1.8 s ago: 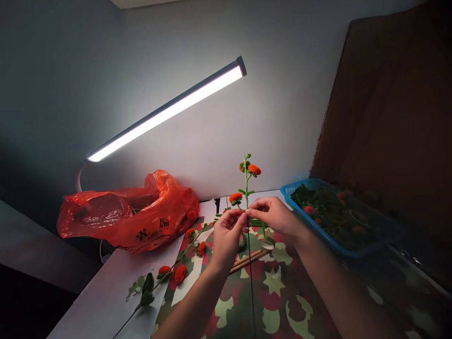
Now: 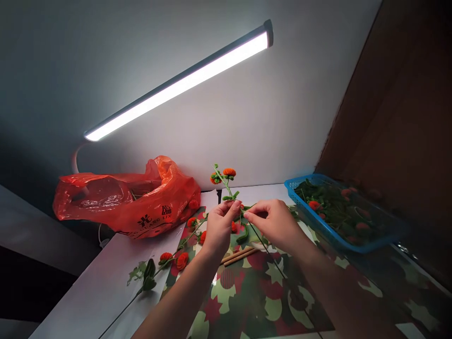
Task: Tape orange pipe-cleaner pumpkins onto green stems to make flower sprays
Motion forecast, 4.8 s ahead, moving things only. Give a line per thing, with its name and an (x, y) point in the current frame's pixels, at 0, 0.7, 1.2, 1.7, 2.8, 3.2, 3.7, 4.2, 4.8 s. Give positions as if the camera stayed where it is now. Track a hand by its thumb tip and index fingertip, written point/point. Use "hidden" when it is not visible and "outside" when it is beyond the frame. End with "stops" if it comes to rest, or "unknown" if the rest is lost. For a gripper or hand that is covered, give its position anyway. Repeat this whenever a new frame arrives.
green stem spray with orange pumpkins: (235, 204) (235, 205) (237, 202) (242, 206) (246, 205) (245, 206) (247, 206) (249, 205) (251, 202)
orange pipe-cleaner pumpkin: (234, 227) (234, 227) (234, 227) (234, 227) (233, 197) (232, 202) (239, 200) (236, 203) (238, 200)
left hand: (240, 203)/(240, 207) (237, 202)/(240, 202) (241, 204)/(242, 206) (238, 203)/(246, 207) (242, 205)/(241, 205) (243, 208)/(242, 205) (246, 212)/(244, 211) (247, 211)/(248, 214) (253, 213)/(253, 222)

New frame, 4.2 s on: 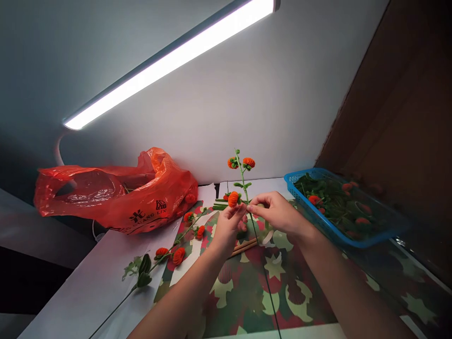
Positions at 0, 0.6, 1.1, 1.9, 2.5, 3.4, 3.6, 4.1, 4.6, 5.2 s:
orange pipe-cleaner pumpkin: (234, 199) (236, 195) (234, 192) (248, 185) (248, 184) (262, 191) (263, 184) (242, 182) (243, 176) (265, 187)
roll of green floral tape: (266, 236) (266, 233) (262, 235) hidden hidden hidden hidden hidden (242, 230) (256, 233)
left hand: (246, 206)/(246, 209) (252, 208)/(251, 218) (249, 212)/(248, 222) (250, 210)/(252, 214) (251, 210)/(253, 219) (247, 211)/(247, 222) (251, 208)/(252, 211) (247, 212)/(247, 222) (251, 209)/(250, 212) (246, 214)/(248, 223)
right hand: (247, 207)/(249, 216) (249, 205)/(249, 213) (249, 208)/(249, 213) (247, 203)/(249, 207) (249, 204)/(250, 208) (246, 206)/(245, 208) (247, 195)/(249, 200) (248, 203)/(244, 210) (246, 196)/(247, 201) (248, 208)/(247, 212)

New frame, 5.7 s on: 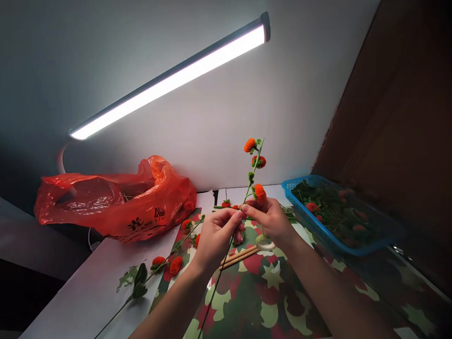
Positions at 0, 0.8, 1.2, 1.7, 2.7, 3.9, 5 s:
green stem spray with orange pumpkins: (244, 202) (246, 203) (253, 215) (246, 205) stops
orange pipe-cleaner pumpkin: (258, 193) (242, 184) (268, 201) (261, 194) (264, 196) (245, 182) (255, 194)
roll of green floral tape: (266, 244) (254, 229) (251, 233) (247, 239) (257, 249) (247, 239) (258, 238)
left hand: (245, 214)/(246, 222) (246, 215)/(249, 221) (247, 229)/(248, 241) (243, 215)/(241, 225) (249, 222)/(250, 230) (242, 214)/(240, 224) (243, 220)/(244, 224)
right hand: (244, 207)/(247, 214) (244, 207)/(246, 212) (250, 223)/(250, 227) (242, 212)/(243, 218) (246, 216)/(249, 222) (243, 211)/(235, 215) (246, 212)/(247, 222)

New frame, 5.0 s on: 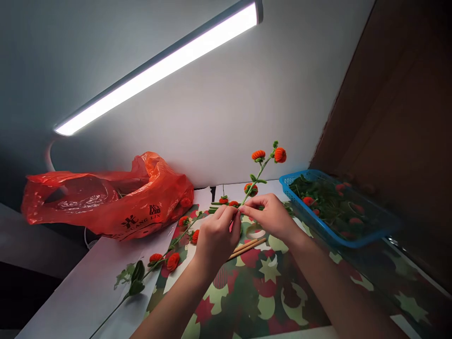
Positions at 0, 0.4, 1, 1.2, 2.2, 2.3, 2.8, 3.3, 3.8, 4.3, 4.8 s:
green stem spray with orange pumpkins: (243, 202) (243, 204) (245, 201) (243, 195) (237, 203) (235, 202) (235, 209) (235, 207) (235, 206) (242, 204) (246, 211)
orange pipe-cleaner pumpkin: (251, 189) (264, 191) (254, 189) (240, 178) (248, 191) (249, 190) (257, 194) (253, 188) (246, 182) (238, 182) (263, 191)
roll of green floral tape: (254, 233) (249, 233) hidden hidden hidden hidden (250, 243) (250, 236) (248, 227) (256, 226) (260, 238)
left hand: (239, 215)/(240, 219) (238, 212)/(233, 221) (241, 213)/(244, 212) (243, 206)/(243, 212) (233, 213)/(237, 217) (232, 210)/(235, 218) (233, 212)/(230, 222) (234, 211)/(235, 221) (234, 210)/(234, 219) (244, 214)/(246, 223) (246, 223)/(247, 234)
right hand: (241, 208)/(243, 217) (239, 211)/(237, 217) (240, 202)/(241, 212) (242, 200)/(237, 205) (234, 206)/(234, 214) (233, 207)/(231, 213) (234, 212)/(226, 207) (234, 209)/(236, 215) (235, 206)/(235, 213) (239, 204)/(244, 211) (245, 215)/(246, 221)

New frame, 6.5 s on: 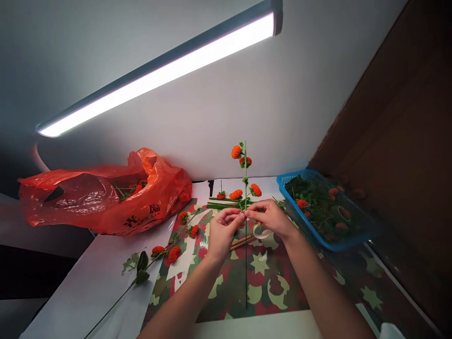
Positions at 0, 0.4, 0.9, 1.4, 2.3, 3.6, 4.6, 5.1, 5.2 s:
green stem spray with orange pumpkins: (246, 215) (246, 216) (246, 216) (247, 215) (239, 222) (234, 227) (263, 214) (256, 213) (251, 213)
orange pipe-cleaner pumpkin: (256, 190) (254, 189) (254, 188) (255, 189) (224, 201) (234, 199) (254, 182) (244, 183) (241, 184)
orange pipe-cleaner pumpkin: (236, 195) (238, 194) (237, 196) (232, 199) hidden hidden (261, 221) (237, 194) (236, 195)
roll of green floral tape: (262, 232) (260, 231) (261, 231) (262, 229) (259, 244) hidden hidden (268, 226) (266, 225)
wooden stick: (239, 244) (239, 244) (239, 244) (239, 244) (239, 244) (239, 244) (226, 253) (246, 268) (246, 268)
left hand: (244, 215)/(241, 211) (245, 218)/(243, 212) (248, 216)/(249, 218) (240, 216)/(239, 222) (236, 213)/(237, 214) unknown
right hand: (243, 212)/(244, 218) (243, 212)/(243, 216) (243, 211)/(244, 216) (244, 212)/(246, 217) (239, 224)/(238, 231) (235, 228)/(231, 234) (260, 210)/(265, 216) (251, 209)/(255, 215) (248, 209)/(250, 214)

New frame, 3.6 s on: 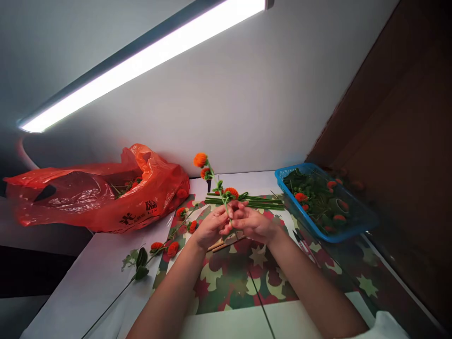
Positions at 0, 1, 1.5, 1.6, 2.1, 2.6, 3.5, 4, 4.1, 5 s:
green stem spray with orange pumpkins: (232, 221) (261, 208) (253, 207) (248, 208) (249, 209) (246, 205) (234, 212) (243, 211) stops
orange pipe-cleaner pumpkin: (231, 194) (251, 177) (241, 177) (238, 179) (252, 176) (240, 175) (226, 192) (233, 185) (234, 184) (239, 180)
orange pipe-cleaner pumpkin: hidden (259, 215) (234, 189) (233, 189) (230, 188) (243, 213) (235, 228) (239, 215) (240, 213) (247, 194)
roll of green floral tape: hidden hidden (265, 219) (263, 219) (254, 218) (252, 224) (248, 234) hidden hidden hidden
wooden stick: (230, 243) (224, 247) (244, 262) stops
right hand: (233, 223)/(228, 228) (257, 204)/(262, 210) (249, 203)/(253, 209) (245, 203)/(248, 209) (246, 205)/(246, 210) (242, 201)/(245, 206) (235, 219)/(234, 225) (238, 208)/(240, 212) (239, 207)/(241, 211) (238, 203)/(239, 206)

